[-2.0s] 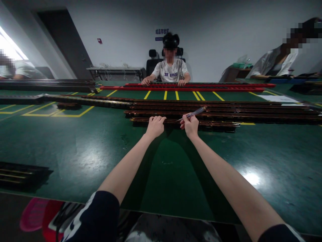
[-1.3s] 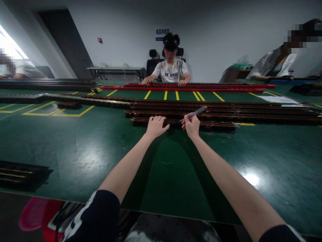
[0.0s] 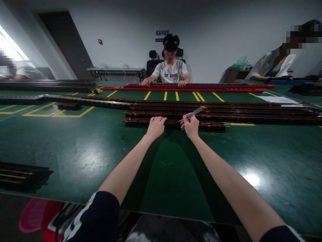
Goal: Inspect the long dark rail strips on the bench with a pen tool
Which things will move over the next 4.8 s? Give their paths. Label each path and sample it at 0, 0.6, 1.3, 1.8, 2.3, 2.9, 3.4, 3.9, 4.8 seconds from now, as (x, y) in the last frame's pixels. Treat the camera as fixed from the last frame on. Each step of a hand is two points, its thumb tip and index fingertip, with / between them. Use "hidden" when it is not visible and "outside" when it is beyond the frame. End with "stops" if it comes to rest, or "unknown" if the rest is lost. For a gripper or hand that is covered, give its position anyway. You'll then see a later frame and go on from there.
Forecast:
long dark rail strip: (175, 124) (175, 125) (175, 125) (174, 124) (172, 124) (172, 124) (170, 124) stops
left hand: (162, 124)/(167, 119) (163, 124)/(167, 119) (161, 124)/(167, 119) (161, 124)/(166, 119) (159, 123)/(165, 119) (169, 125)/(167, 119) (166, 124)/(166, 120) stops

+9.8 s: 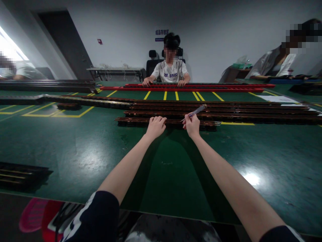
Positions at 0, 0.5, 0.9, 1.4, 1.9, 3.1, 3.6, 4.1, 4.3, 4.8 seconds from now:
long dark rail strip: (168, 124) (168, 124) (168, 124) (168, 124) (168, 124) (167, 124) (164, 123) (162, 123) stops

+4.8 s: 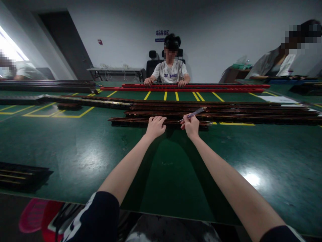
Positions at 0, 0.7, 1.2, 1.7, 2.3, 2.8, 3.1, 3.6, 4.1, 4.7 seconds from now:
right hand: (183, 114)/(184, 118) (190, 113)/(190, 117) stops

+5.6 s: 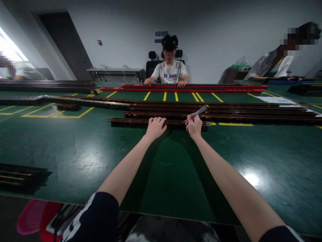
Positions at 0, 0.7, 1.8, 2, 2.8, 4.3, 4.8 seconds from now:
long dark rail strip: (159, 124) (157, 124) (153, 124) (153, 124) (153, 124) (150, 124) (150, 124)

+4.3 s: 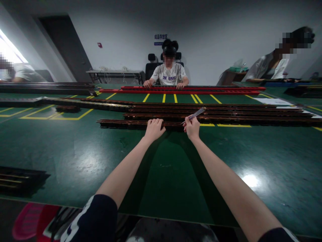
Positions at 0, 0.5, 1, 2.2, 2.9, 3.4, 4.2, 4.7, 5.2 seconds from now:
long dark rail strip: (149, 126) (149, 125) (149, 125) (147, 125) (144, 125) stops

